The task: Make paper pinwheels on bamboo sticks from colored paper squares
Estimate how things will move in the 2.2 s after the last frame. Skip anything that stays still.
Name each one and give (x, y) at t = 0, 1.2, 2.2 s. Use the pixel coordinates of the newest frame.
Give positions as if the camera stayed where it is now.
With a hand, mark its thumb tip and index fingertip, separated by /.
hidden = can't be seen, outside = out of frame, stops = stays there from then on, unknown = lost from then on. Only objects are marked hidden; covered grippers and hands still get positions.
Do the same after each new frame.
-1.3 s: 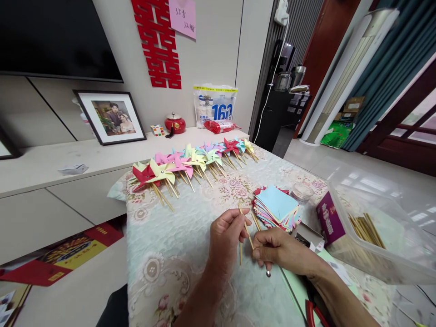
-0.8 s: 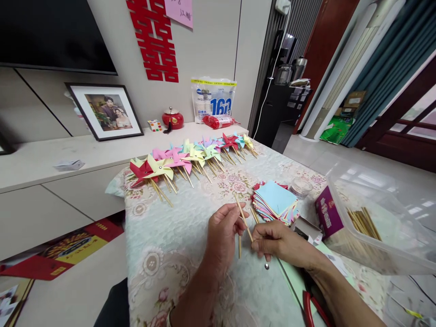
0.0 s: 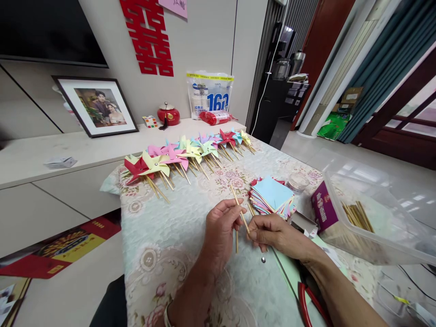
left hand: (244, 206)/(243, 202) (242, 203)/(239, 204) (240, 206)/(240, 213)
right hand: (248, 236)/(254, 242) (253, 241)/(257, 246) (303, 232)/(303, 239)

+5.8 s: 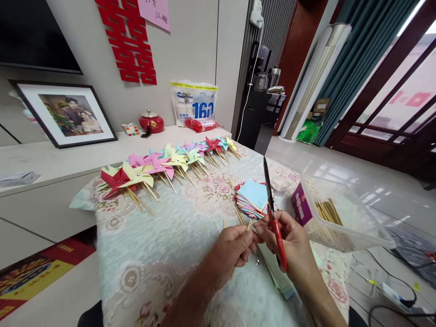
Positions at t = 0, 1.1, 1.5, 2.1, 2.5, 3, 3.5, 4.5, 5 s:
short bamboo stick: (247, 233) (248, 229) (231, 218) hidden hidden hidden hidden hidden hidden
red-handled scissors: (274, 223) (275, 227) (273, 248) (268, 253) (262, 250) (262, 251) (260, 255) (260, 261) (257, 292)
left hand: (259, 231)/(256, 246) (254, 231)/(247, 235) (235, 219)/(232, 223) (239, 230)/(235, 233) (238, 230)/(232, 233) (239, 233)/(234, 235) (240, 234)/(234, 235) (241, 240)/(234, 243) (222, 216)/(220, 221)
right hand: (253, 228)/(267, 226) (258, 235)/(267, 228) (267, 269)/(273, 269) (262, 272)/(278, 277) (258, 274)/(273, 272) (258, 274)/(273, 273) (263, 270)/(272, 277) (272, 289)/(276, 282) outside

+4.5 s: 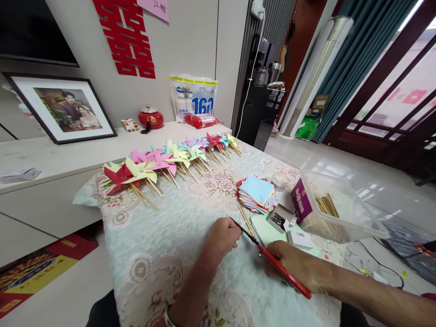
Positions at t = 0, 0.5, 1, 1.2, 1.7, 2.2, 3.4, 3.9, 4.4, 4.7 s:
short bamboo stick: hidden hidden hidden hidden hidden hidden hidden hidden (222, 220) (232, 220)
red-handled scissors: (264, 252) (262, 279) (256, 293) stops
left hand: (244, 233)/(238, 236) (227, 210)/(224, 215) (228, 211)/(224, 215) (228, 210)/(224, 215) (224, 208)/(221, 212) (217, 204)/(215, 208) (218, 203)/(215, 208) (221, 203)/(217, 207) (229, 207)/(227, 202) (240, 209)/(236, 205)
right hand: (275, 276)/(279, 270) (275, 317)/(280, 311) (258, 240)/(256, 243) (252, 229)/(249, 230) (240, 228)/(239, 224) (232, 207)/(231, 209) (277, 173)/(278, 168) unknown

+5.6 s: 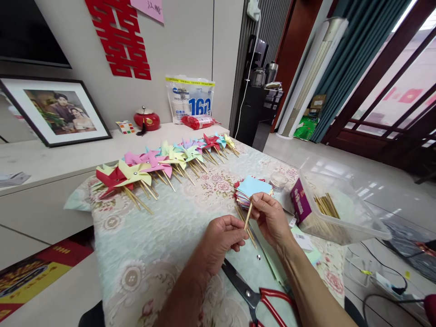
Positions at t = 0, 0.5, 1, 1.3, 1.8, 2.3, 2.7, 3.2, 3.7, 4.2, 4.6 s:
short bamboo stick: (247, 219) (233, 208) (208, 217) (194, 223) stops
short bamboo stick: (225, 236) (225, 236) (225, 236) (231, 233) (236, 233) (238, 222) (239, 234) stops
left hand: (249, 234)/(244, 228) (235, 221)/(230, 225) (199, 222)/(201, 219) (224, 232)/(229, 234) (224, 228)/(231, 226) (231, 230)/(241, 227) (206, 222)/(208, 219) (206, 231)/(212, 224) (211, 231)/(219, 224) (229, 230)/(239, 215) (248, 211)/(256, 199)
right hand: (252, 196)/(254, 204) (256, 194)/(252, 195) (262, 197)/(258, 193) (261, 197)/(256, 193) (260, 198)/(257, 190) (259, 199)/(255, 191) (259, 202)/(256, 190) (261, 200)/(256, 192) (265, 194)/(260, 185) (267, 192)/(262, 186) (268, 192)/(264, 183)

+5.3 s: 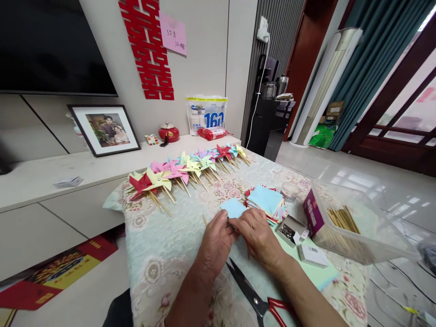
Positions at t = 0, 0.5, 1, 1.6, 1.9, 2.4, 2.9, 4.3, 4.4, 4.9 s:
red-handled scissors: (263, 309) (263, 309) (263, 309) (268, 307) (279, 313) stops
light blue paper square: (234, 209) (235, 224) (225, 250) outside outside outside outside outside stops
left hand: (226, 209)/(234, 208) (235, 219)/(232, 216) (218, 255)/(217, 242) outside/(203, 321) outside/(203, 326) outside outside outside outside outside
right hand: (242, 226)/(229, 222) (241, 225)/(232, 221) (248, 222)/(241, 218) (267, 311)/(249, 287) outside/(224, 321) outside outside (235, 303)/(221, 290) (235, 302)/(221, 289) (231, 310)/(220, 297)

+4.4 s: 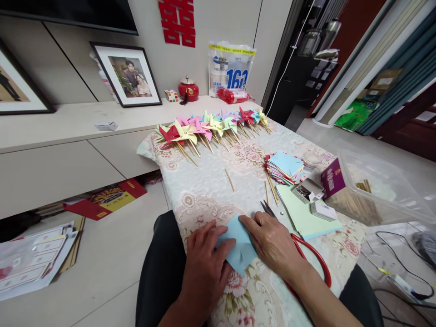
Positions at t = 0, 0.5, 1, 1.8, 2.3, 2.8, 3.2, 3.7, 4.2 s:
light blue paper square: (238, 244) (239, 245) (239, 246) (238, 245) (238, 246) (239, 238) (237, 233) stops
left hand: (221, 257)/(235, 245) (223, 258)/(239, 240) (220, 257)/(239, 239) (220, 256)/(236, 237) (221, 256)/(237, 238) (226, 252)/(234, 243) (228, 245)/(232, 240) (225, 237)/(224, 238) (223, 233)/(225, 223)
right hand: (252, 228)/(241, 220) (250, 231)/(241, 223) (249, 232)/(238, 221) (248, 230)/(237, 218) (250, 232)/(238, 219) (256, 223)/(247, 215) (254, 245)/(246, 214) (250, 231)/(245, 212) (251, 232)/(240, 217)

